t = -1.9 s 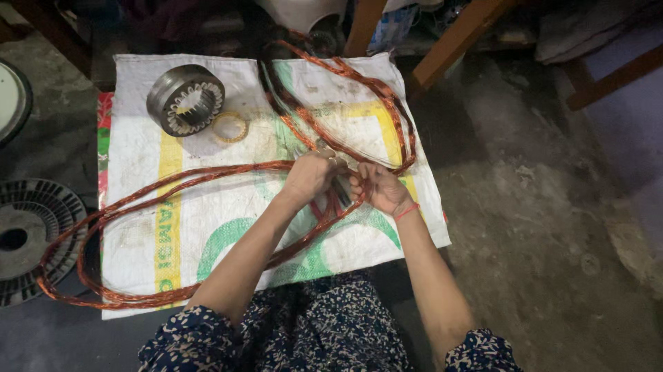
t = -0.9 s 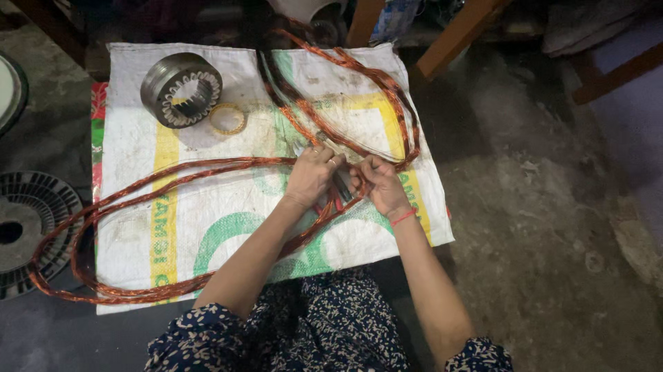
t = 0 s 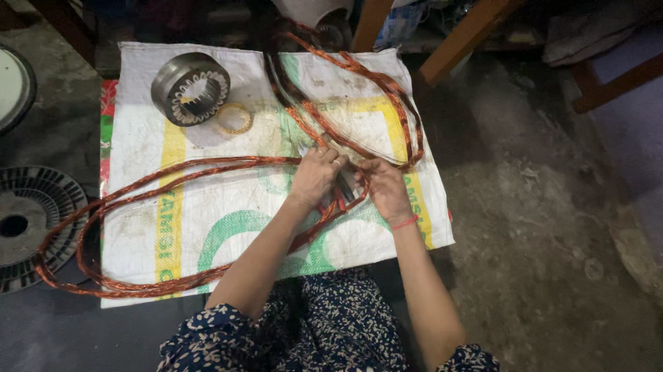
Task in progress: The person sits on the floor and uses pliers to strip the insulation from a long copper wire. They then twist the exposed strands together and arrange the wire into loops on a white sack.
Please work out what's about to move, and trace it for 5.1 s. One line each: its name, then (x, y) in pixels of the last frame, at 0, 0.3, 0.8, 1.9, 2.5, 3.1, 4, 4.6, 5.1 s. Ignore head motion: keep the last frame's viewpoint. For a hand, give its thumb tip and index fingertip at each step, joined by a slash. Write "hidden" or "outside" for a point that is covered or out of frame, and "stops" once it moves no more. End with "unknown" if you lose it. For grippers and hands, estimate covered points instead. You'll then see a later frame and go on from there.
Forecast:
copper wire coil: (197, 226) (200, 227) (199, 227) (202, 226) (204, 226) (202, 227) (211, 211) (232, 188) (255, 170)
left hand: (336, 168)/(344, 156) (335, 169)/(344, 158) (336, 169)/(344, 157) (336, 168)/(343, 157) (336, 171)/(345, 159) (335, 169)/(344, 156) (348, 150)/(349, 150) (390, 109)/(371, 102) outside
right hand: (372, 174)/(365, 165) (370, 178)/(370, 172) (370, 174)/(372, 167) (365, 175)/(365, 172) (369, 175)/(367, 175) (377, 166)/(365, 166) (365, 176)/(357, 167) (374, 191)/(330, 163) (282, 213)/(275, 211)

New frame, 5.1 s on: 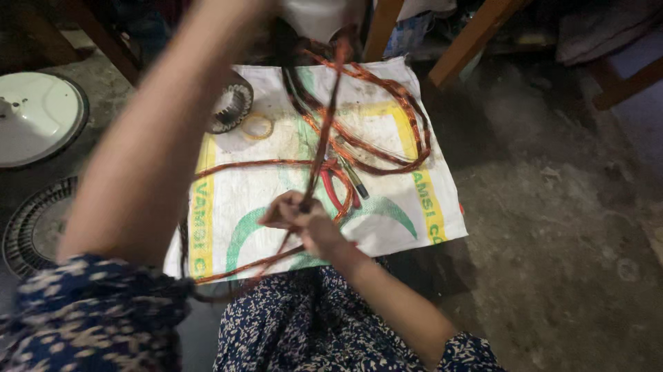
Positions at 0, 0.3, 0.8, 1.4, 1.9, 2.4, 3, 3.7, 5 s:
copper wire coil: (259, 165) (202, 174) (221, 221) (221, 219) (212, 229) (223, 222) stops
copper wire coil: (358, 112) (358, 112) (358, 112) (358, 112) (358, 112) (352, 113) (344, 110) (360, 123) (359, 117)
left hand: outside/(239, 8) (4, 109)/(45, 138) (99, 264)/(108, 265) (106, 259)/(99, 277) (103, 269)/(75, 271) (273, 214)/(248, 190) (303, 190)/(297, 185) (315, 101)/(315, 104) (287, 49)/(273, 50)
right hand: (286, 207)/(281, 206) (357, 171)/(357, 160) (318, 160)/(320, 152) (316, 166)/(319, 155) (320, 180)/(319, 164) (354, 148)/(360, 143) (380, 113)/(384, 111) (364, 163)/(364, 157) (362, 168)/(360, 163)

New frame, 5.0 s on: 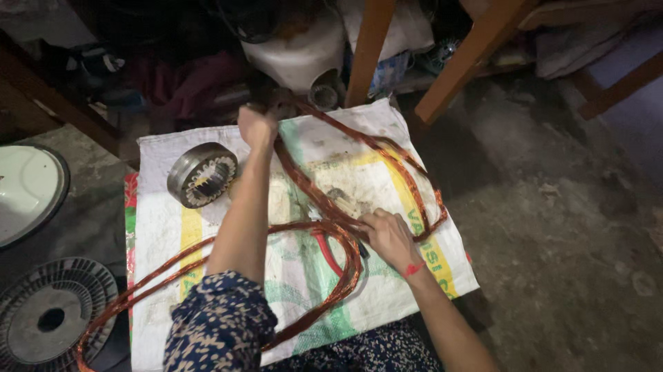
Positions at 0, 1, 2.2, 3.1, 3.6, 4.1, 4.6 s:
copper wire coil: (354, 170) (382, 270) (373, 293) (381, 281) (372, 283) (371, 285) (421, 321)
left hand: (273, 107)/(259, 110) (256, 228)/(273, 230) (292, 225)/(302, 243) (293, 239)/(302, 245) (281, 248)/(291, 257) (273, 262)/(283, 271) (307, 271)/(308, 284)
right hand: (364, 226)/(362, 221) (409, 224)/(415, 214) (304, 243)/(303, 239) (315, 242)/(318, 234) (321, 246)/(312, 238) (350, 233)/(350, 231) (392, 243)/(393, 242)

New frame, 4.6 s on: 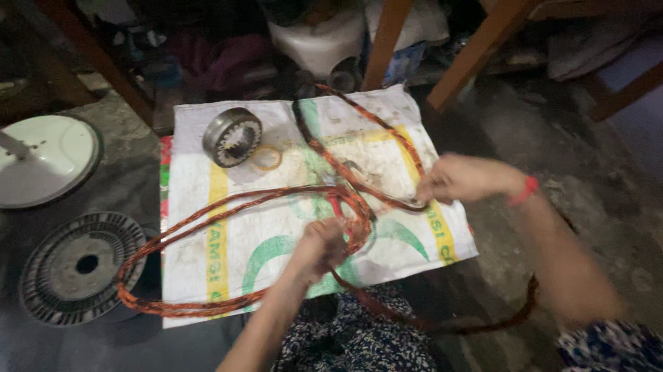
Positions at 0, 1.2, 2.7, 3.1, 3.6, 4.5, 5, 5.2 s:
copper wire coil: (440, 258) (351, 222) (343, 235) (339, 237) (335, 237) (325, 232) (316, 236) (306, 235)
left hand: (339, 219)/(339, 230) (218, 214)/(182, 216) (315, 197)/(318, 193) (316, 203)/(320, 200) (309, 199)/(312, 204) (326, 185)/(333, 182) (335, 183)/(336, 179) (337, 179)/(337, 179)
right hand: (418, 200)/(418, 202) (325, 195)/(325, 193) (334, 195)/(336, 182) (335, 196)/(333, 186) (363, 189)/(384, 154) (357, 181)/(364, 175) (356, 179)/(350, 172) (352, 179)/(344, 173)

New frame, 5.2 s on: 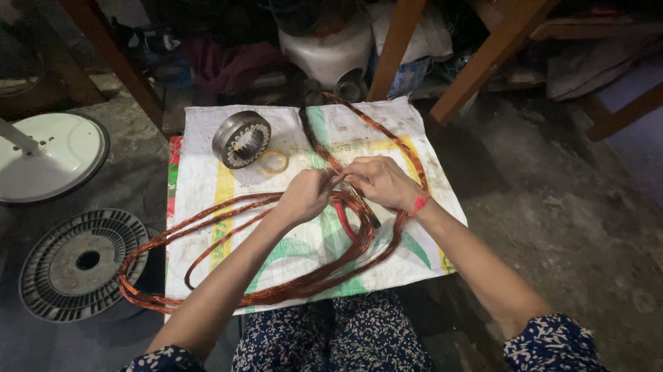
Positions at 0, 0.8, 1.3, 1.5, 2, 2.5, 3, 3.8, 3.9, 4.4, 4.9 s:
copper wire coil: (302, 240) (304, 241) (293, 245) (291, 242) (280, 241) (295, 246) (328, 242) (399, 216) (394, 220) (388, 214) (387, 215)
left hand: (334, 183)/(333, 183) (331, 180)/(329, 187) (315, 178)/(314, 187) (308, 176)/(309, 187) (309, 171)/(308, 184) (311, 163)/(304, 169) (302, 138)/(300, 158) (312, 222)/(283, 192) (316, 200)/(301, 176) (312, 171)/(318, 169) (313, 159)/(323, 170)
right hand: (349, 182)/(341, 177) (361, 189)/(360, 192) (374, 181)/(371, 196) (375, 182)/(363, 188) (393, 186)/(383, 181) (401, 186)/(391, 193) (420, 151)/(405, 164) (317, 164)/(320, 162) (312, 175)/(312, 173) (317, 153)/(310, 148) (326, 162)/(316, 159)

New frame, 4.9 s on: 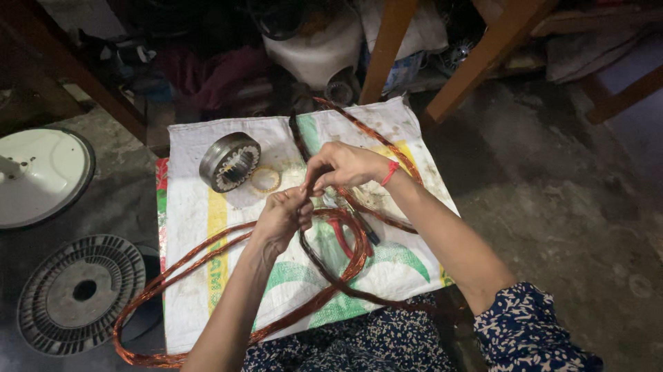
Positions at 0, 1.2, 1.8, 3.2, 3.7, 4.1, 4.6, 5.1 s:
copper wire coil: (385, 243) (386, 240) (382, 244) (376, 258) (363, 261) (371, 254) (362, 231) (360, 237)
left hand: (303, 187)/(314, 197) (312, 192)/(322, 205) (312, 189)/(321, 200) (309, 200)/(321, 210) (305, 190)/(312, 200) (297, 184)/(298, 194) (289, 186)/(298, 200) (282, 193)/(294, 205)
right hand: (318, 190)/(307, 188) (340, 183)/(325, 177) (324, 190)/(315, 191) (344, 190)/(334, 187) (331, 199)/(319, 186) (312, 191)/(302, 178) (308, 187)/(308, 185) (311, 194)/(308, 184)

